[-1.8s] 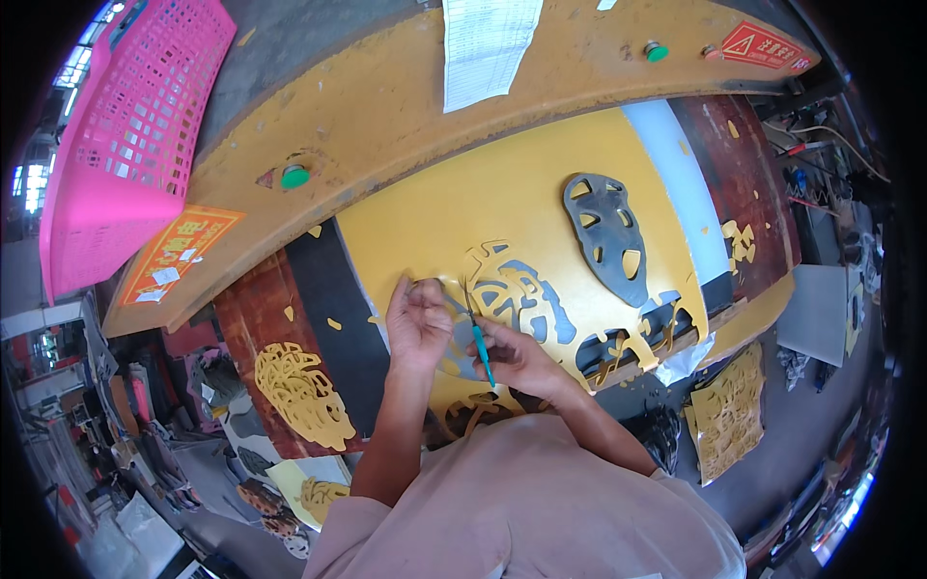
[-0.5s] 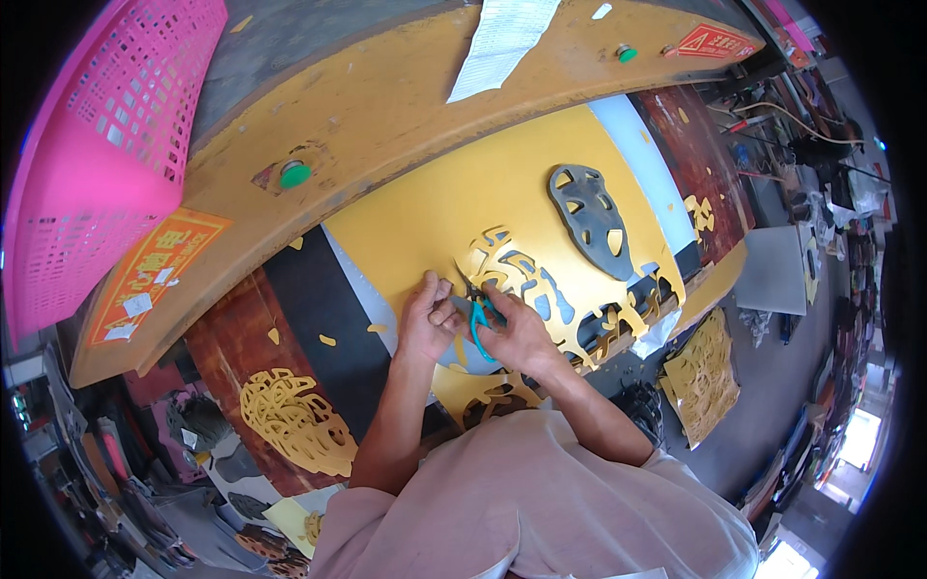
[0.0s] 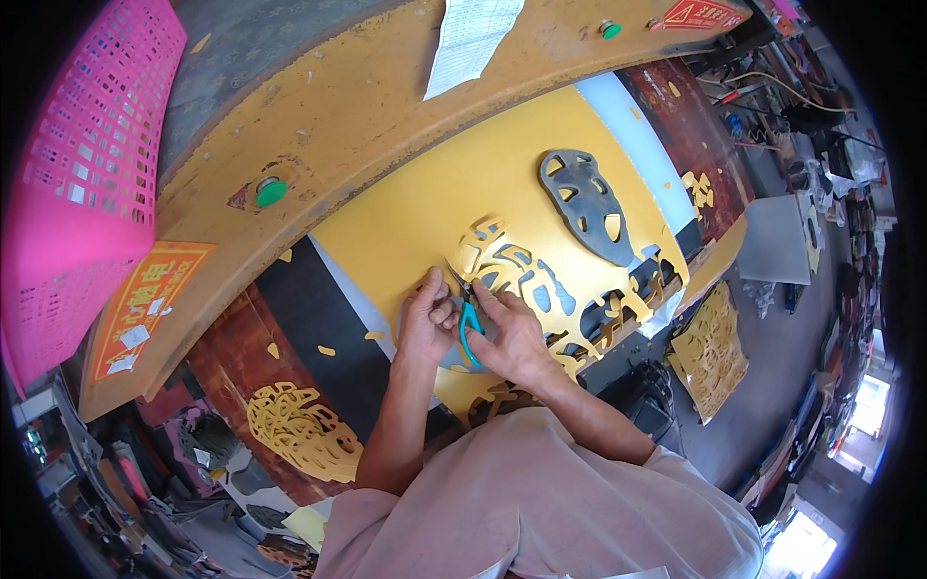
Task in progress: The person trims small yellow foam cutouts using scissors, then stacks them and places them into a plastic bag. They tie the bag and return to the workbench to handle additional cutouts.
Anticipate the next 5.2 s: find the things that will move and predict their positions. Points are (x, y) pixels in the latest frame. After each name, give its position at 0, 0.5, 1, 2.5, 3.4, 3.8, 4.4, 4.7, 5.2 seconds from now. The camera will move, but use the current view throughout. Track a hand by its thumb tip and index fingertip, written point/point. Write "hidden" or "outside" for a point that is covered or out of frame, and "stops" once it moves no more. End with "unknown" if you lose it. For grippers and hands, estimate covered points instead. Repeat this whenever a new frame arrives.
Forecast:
teal-handled scissors: (468, 304) (470, 309) (472, 309) (465, 296) (460, 290) (462, 284) (519, 287) (617, 232) outside
yellow foam cutout: (504, 269) (501, 268) (499, 267) (501, 272) (502, 273) (502, 275) (504, 274) (504, 274) (529, 270)
left hand: (433, 266)/(435, 284) (436, 269)/(441, 289) (437, 269)/(445, 286) (436, 276)/(442, 289) (432, 276)/(441, 292) (432, 277)/(442, 290) (427, 275)/(435, 284) (432, 313)/(420, 301) (478, 270)/(468, 275)
right hand: (471, 329)/(481, 282) (475, 330)/(481, 283) (476, 327)/(481, 287) (453, 308)/(453, 283) (444, 294)/(447, 280) (444, 286)/(444, 290) (541, 269)/(502, 286) (608, 230)/(598, 212) outside

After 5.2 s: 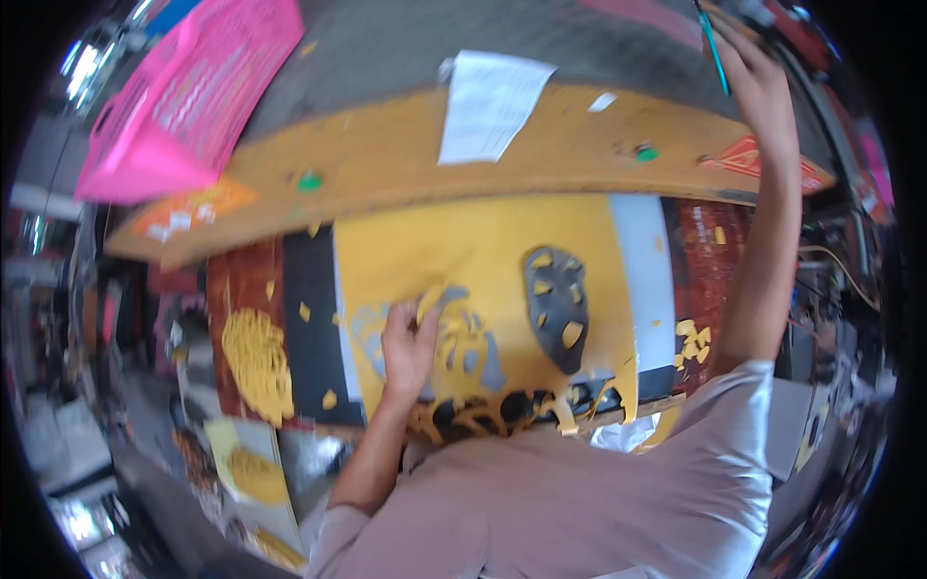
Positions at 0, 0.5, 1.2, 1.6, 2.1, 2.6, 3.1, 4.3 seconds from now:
teal-handled scissors: (710, 36) (640, 68) stops
yellow foam cutout: (458, 330) (458, 335) (417, 408) (417, 436) (421, 407) (414, 429) (415, 437) (423, 416)
left hand: (433, 312)/(424, 312) (444, 326)/(455, 324) (434, 351)/(432, 371) (438, 384)/(436, 398) (440, 349)/(446, 371) (442, 378)/(424, 389) (437, 385)/(429, 400) (426, 405)/(424, 397)
right hand: (712, 29)/(705, 20) (483, 278)/(475, 236) (435, 382)/(462, 383) (428, 410)/(448, 407) (440, 389)/(464, 382) (436, 401)/(465, 400) (430, 408)/(432, 409) (448, 391)/(457, 402)

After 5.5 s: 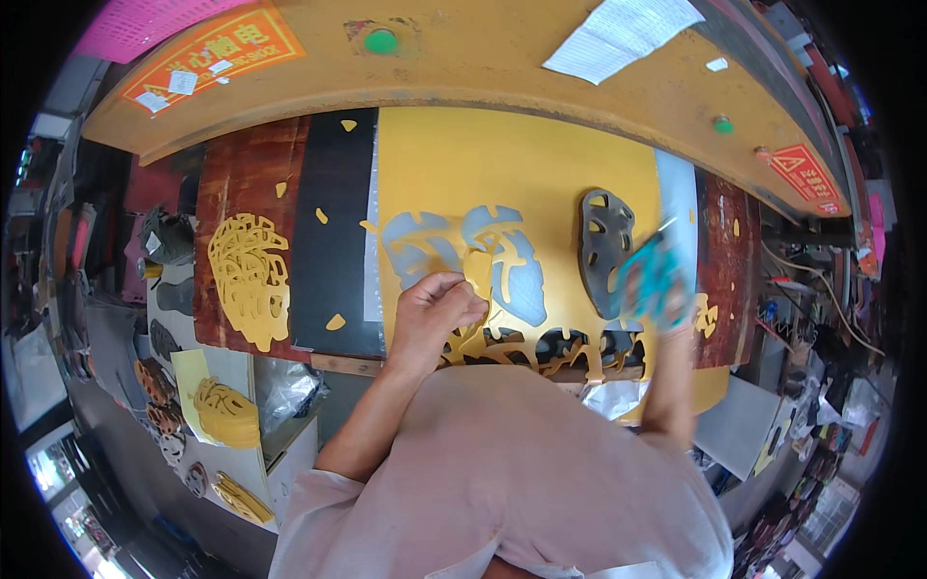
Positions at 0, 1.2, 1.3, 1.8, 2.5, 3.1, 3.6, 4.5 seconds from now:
teal-handled scissors: (652, 268) (524, 339) (524, 338) (517, 342) stops
left hand: (463, 285)/(471, 285) (474, 308)/(479, 304) (476, 310)/(482, 306) (475, 313)/(483, 309) (477, 311)/(489, 306) (478, 312)/(484, 317) (475, 307)/(480, 309) (480, 311)/(486, 314)
right hand: (677, 258)/(648, 240) (520, 364)/(526, 308) (520, 364)/(524, 308) (510, 367)/(512, 313) (512, 368)/(513, 313) (515, 367)/(510, 315) (509, 370)/(511, 317) (507, 367)/(511, 313)

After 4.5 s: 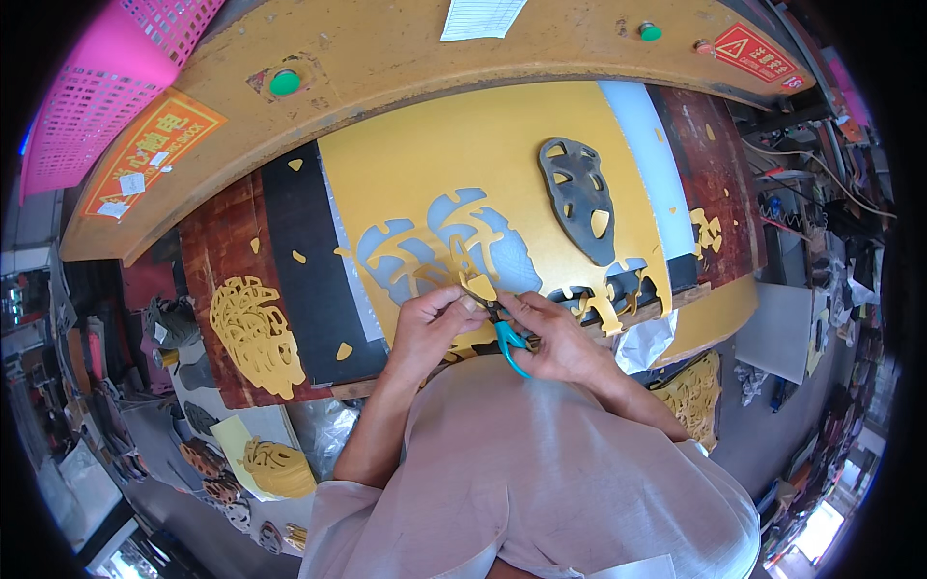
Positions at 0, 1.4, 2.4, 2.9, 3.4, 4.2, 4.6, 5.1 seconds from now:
teal-handled scissors: (501, 321) (510, 323) (507, 329) (503, 329) (501, 329) (554, 202) outside outside
yellow foam cutout: (461, 271) (455, 272) (449, 272) (446, 272) (445, 273) (431, 278) (429, 250) (382, 245)
left hand: (468, 298)/(477, 299) (467, 300)/(478, 295) (469, 310)/(480, 310) (465, 311)/(476, 309) (462, 310)/(474, 313) (441, 299)/(449, 299) (410, 286)/(414, 271) (345, 257)/(368, 244)
right hand: (514, 345)/(500, 290) (537, 343)/(507, 294) (528, 348)/(504, 303) (523, 351)/(500, 300) (522, 346)/(495, 300) (576, 224)/(564, 181) outside (472, 142)/(473, 125)

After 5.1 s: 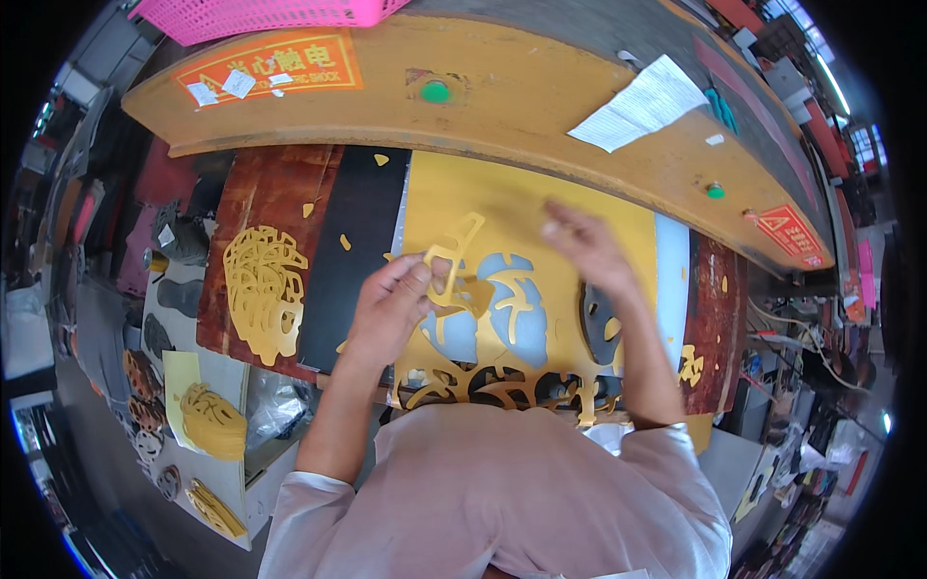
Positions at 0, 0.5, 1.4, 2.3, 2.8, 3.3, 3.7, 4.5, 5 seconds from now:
yellow foam cutout: (455, 272) (403, 290) (379, 322) (271, 280) hidden hidden hidden hidden hidden
dark metal cutting die: (600, 321) (600, 321) (600, 321) (600, 321) (606, 291) (674, 358) (697, 371) (702, 282) (702, 297)
left hand: (419, 267)/(441, 266) (321, 282)/(337, 276) (364, 338)/(362, 321) (264, 290)/(239, 274) (554, 350)/(555, 319) (596, 378)/(598, 350) (545, 367)/(545, 362) (463, 389)/(462, 382) (297, 375)/(306, 371)
right hand: (554, 224)/(554, 208) (468, 308)/(465, 281) (405, 355)/(403, 343) (422, 372)/(418, 356) (583, 325)/(604, 294) (670, 378)/(676, 354) (714, 390)/(698, 361) (688, 301)/(698, 294) (588, 308)/(581, 301)

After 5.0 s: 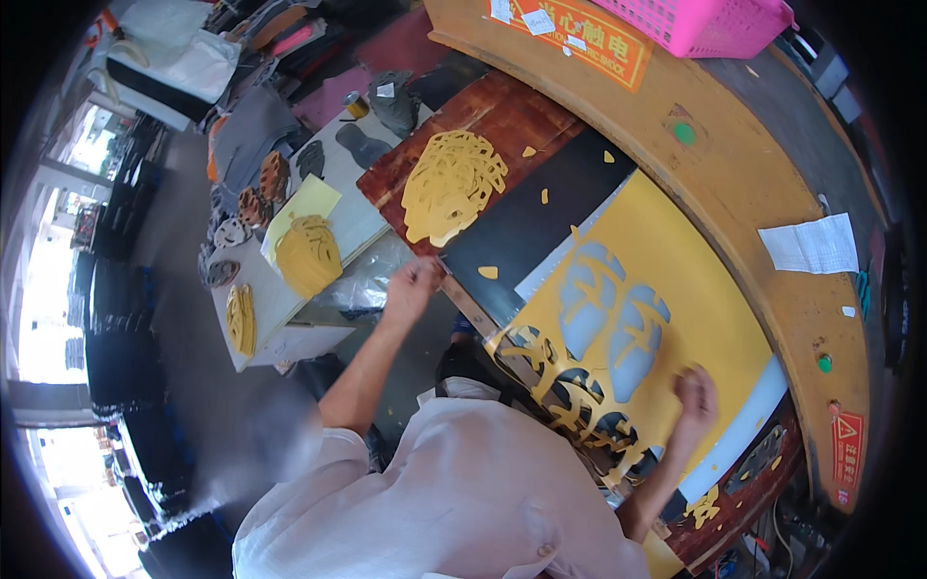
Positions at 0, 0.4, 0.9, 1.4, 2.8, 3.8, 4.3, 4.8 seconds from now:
stack of yellow foam cutouts: (450, 185) (459, 185) (462, 182) (480, 135) (471, 183) (473, 177) (456, 173) (471, 182)
left hand: (429, 263)/(437, 267) (434, 178)/(421, 188) (453, 188)/(457, 185) (458, 185)/(457, 155) (451, 181)/(460, 170) (461, 203)/(467, 191) (447, 183)/(454, 177) (428, 181)/(432, 184)
right hand: (688, 384)/(686, 375) (471, 227)/(494, 216) (481, 215)/(502, 214) (475, 157)/(473, 165) (483, 189)/(503, 188) (482, 187)/(486, 195) (460, 196)/(470, 195) (482, 194)/(488, 189)

